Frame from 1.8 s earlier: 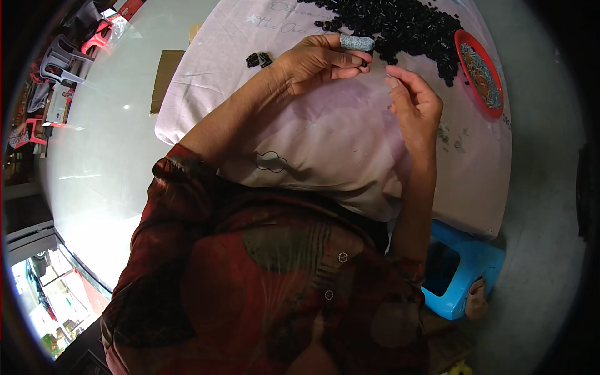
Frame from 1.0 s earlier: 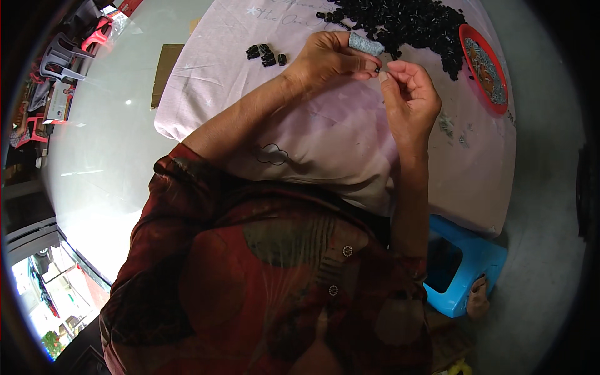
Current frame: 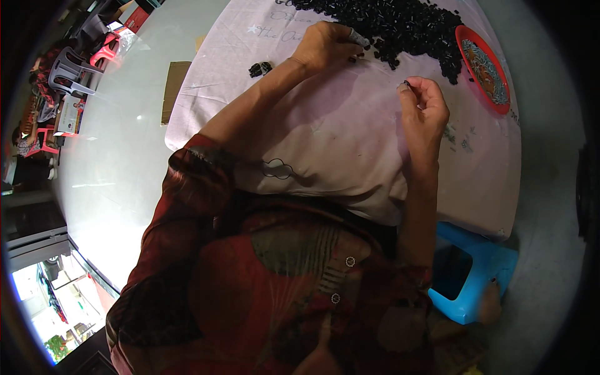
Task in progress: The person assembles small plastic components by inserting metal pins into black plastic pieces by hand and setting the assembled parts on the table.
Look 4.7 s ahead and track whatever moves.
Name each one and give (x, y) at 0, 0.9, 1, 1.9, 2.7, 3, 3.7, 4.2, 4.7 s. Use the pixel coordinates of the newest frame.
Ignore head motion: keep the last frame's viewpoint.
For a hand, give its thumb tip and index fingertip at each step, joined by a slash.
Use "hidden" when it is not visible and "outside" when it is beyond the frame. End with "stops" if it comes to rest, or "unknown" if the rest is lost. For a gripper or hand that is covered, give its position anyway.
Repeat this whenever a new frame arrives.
small black plastic piece: (406, 83) (396, 76) (395, 77) (395, 78) (383, 79) (382, 78) (369, 105) (352, 112) hidden
small black plastic piece: hidden (387, 78) (388, 78) (375, 73) (379, 76) (380, 77) (368, 104) (351, 111) hidden
left hand: (361, 49)/(359, 45) (379, 70)/(383, 75) (380, 72)/(387, 77) (372, 62)/(373, 72) (378, 73)/(375, 76) (376, 76)/(376, 76) (369, 99)/(362, 105) (350, 108)/(338, 116) (348, 105)/(336, 113)
right hand: (406, 86)/(408, 81) (404, 80)/(407, 74) (403, 79)/(407, 75) (396, 83)/(402, 79) (384, 83)/(386, 80) (383, 86)/(389, 80) (357, 105)/(370, 90) (341, 113)/(358, 113) (339, 111)/(354, 110)

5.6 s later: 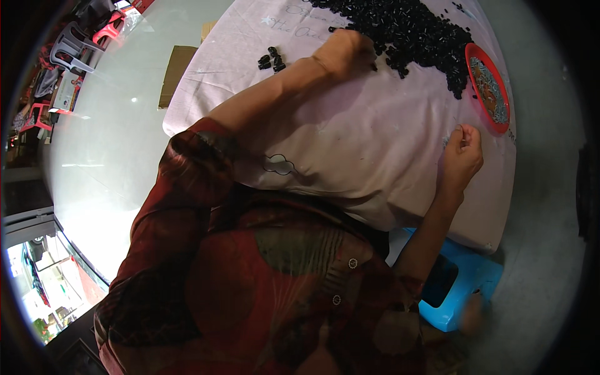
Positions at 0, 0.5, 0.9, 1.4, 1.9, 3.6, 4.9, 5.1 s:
small black plastic piece: (378, 72) (382, 75) (385, 83) (384, 90) (434, 88) (436, 80) (404, 79) (398, 78)
small black plastic piece: hidden hidden hidden hidden hidden (417, 77) (392, 72) (393, 73)
left hand: (371, 60)/(366, 57) (380, 69)/(383, 73) (378, 77)/(382, 79) (385, 83)/(380, 85) (380, 60)/(385, 35) (414, 68)/(415, 73) (387, 71)/(391, 73) (385, 66)/(387, 70)
right hand: (460, 128)/(462, 127) (409, 91)/(407, 80) (392, 91)/(394, 77) (390, 95)/(387, 79) (442, 92)/(434, 84) (447, 84)/(442, 79) (407, 83)/(410, 77) (403, 84)/(405, 78)

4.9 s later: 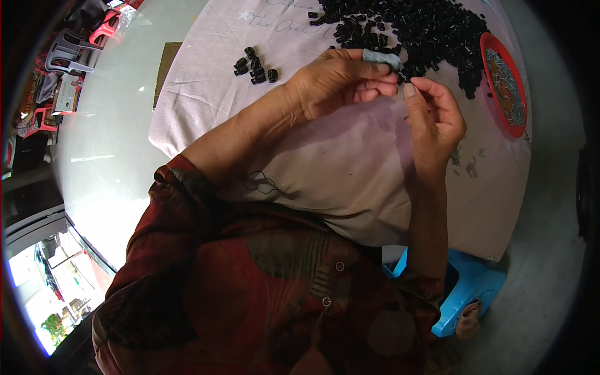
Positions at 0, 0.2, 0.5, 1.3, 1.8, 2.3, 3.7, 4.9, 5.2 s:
small black plastic piece: (407, 81) (399, 80) (397, 81) (380, 107) (353, 125) (344, 129) hidden hidden hidden
small black plastic piece: (393, 70) (393, 72) (396, 77) (378, 106) (352, 124) (343, 128) hidden hidden hidden
small black plastic piece: hidden hidden hidden hidden hidden hidden (375, 58) (388, 99) (385, 100)
left hand: (386, 70)/(391, 71) (383, 65)/(386, 69) (386, 74)/(386, 76) (377, 102)/(366, 109) (352, 120)/(337, 127) (342, 126)/(326, 135) (372, 54)/(368, 56) (395, 92)/(395, 89) (394, 95)/(390, 88)
right hand: (411, 85)/(415, 77) (405, 87)/(408, 79) (401, 89)/(405, 79) (371, 110)/(378, 84) (342, 129)/(363, 125) (335, 133)/(352, 129) (473, 121)/(472, 111) (402, 104)/(407, 96) (401, 106)/(407, 99)

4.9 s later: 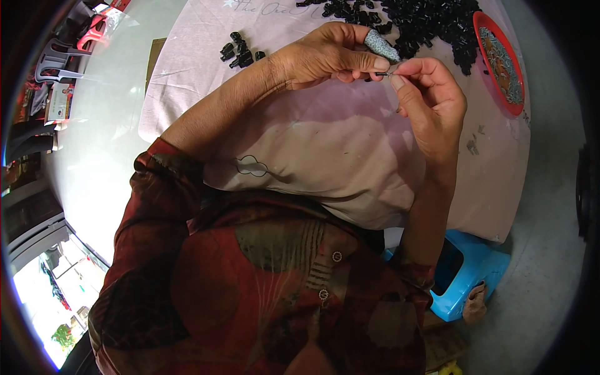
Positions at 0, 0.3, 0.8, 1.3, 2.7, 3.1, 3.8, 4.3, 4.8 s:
small black plastic piece: (382, 73) (379, 75) (376, 82) (420, 68) (413, 59) (415, 61) (402, 69) (393, 65) (378, 79)
small black plastic piece: hidden hidden hidden hidden (398, 53) (389, 60) (382, 64) (386, 59) (377, 77)
left hand: (388, 66)/(388, 63) (387, 69)/(383, 63) (387, 77)/(386, 68) (394, 52)/(387, 48) (388, 45)/(394, 52) (386, 50)/(389, 56) (385, 51)/(382, 56) (388, 49)/(384, 55) (379, 64)/(369, 68)
right hand: (397, 77)/(401, 69) (395, 79)/(401, 72) (388, 82)/(396, 79) (423, 75)/(422, 65) (418, 67)/(422, 61) (421, 70)/(423, 62) (408, 74)/(409, 66) (395, 71)/(397, 64) (369, 84)/(377, 64)

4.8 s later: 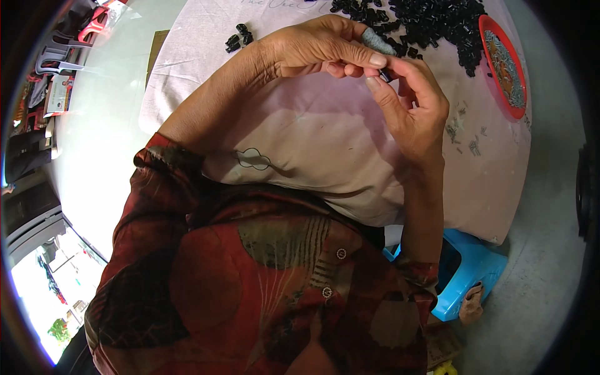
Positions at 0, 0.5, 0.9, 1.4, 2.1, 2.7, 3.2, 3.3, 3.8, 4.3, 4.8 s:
small black plastic piece: (384, 75) (371, 66) (375, 82) (343, 100) hidden hidden hidden hidden hidden hidden hidden
small black plastic piece: (383, 73) (370, 66) (375, 81) (342, 99) hidden hidden hidden hidden hidden hidden hidden
small black plastic piece: (373, 74) (373, 74) (373, 74) (373, 74) (373, 74) (384, 68) (393, 62) (397, 62) stops
left hand: (387, 61)/(376, 64) (380, 56)/(369, 54) (379, 73)/(368, 85) (341, 92)/(327, 103) (236, 40)/(240, 35) (372, 74)/(370, 63) (385, 57)/(388, 60) (387, 56)/(391, 60) stops
right hand: (375, 80)/(384, 60) (369, 83)/(374, 57) (367, 84)/(378, 64) (333, 102)/(350, 99) (467, 105)/(471, 110) (466, 90)/(466, 85) (417, 70)/(417, 60) (409, 69)/(409, 59) (411, 68)/(409, 60) (411, 67)/(410, 56) (411, 70)/(414, 59)

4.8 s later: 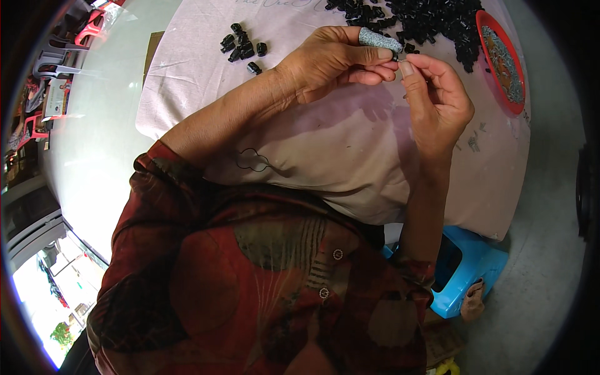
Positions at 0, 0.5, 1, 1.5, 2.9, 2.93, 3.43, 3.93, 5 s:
small black plastic piece: (396, 57) (393, 60) (422, 69) (429, 67) (397, 62) (396, 62) (388, 60) (368, 82) (331, 100)
small black plastic piece: hidden hidden hidden hidden (389, 60) (388, 60) (388, 55) (366, 79) (329, 99)
left hand: (385, 51)/(390, 53) (384, 56)/(388, 56) (375, 37)/(373, 34) (382, 36)/(381, 28) (391, 50)/(387, 53) (392, 50)/(387, 53) (383, 53)/(377, 56) (369, 82)/(356, 93) (327, 81)/(316, 95)
right hand: (409, 66)/(412, 55) (401, 67)/(402, 59) (421, 76)/(422, 68) (427, 69)/(427, 61) (408, 66)/(408, 53) (406, 66)/(406, 54) (393, 69)/(396, 53) (357, 92)/(369, 71) (354, 96)/(368, 97)

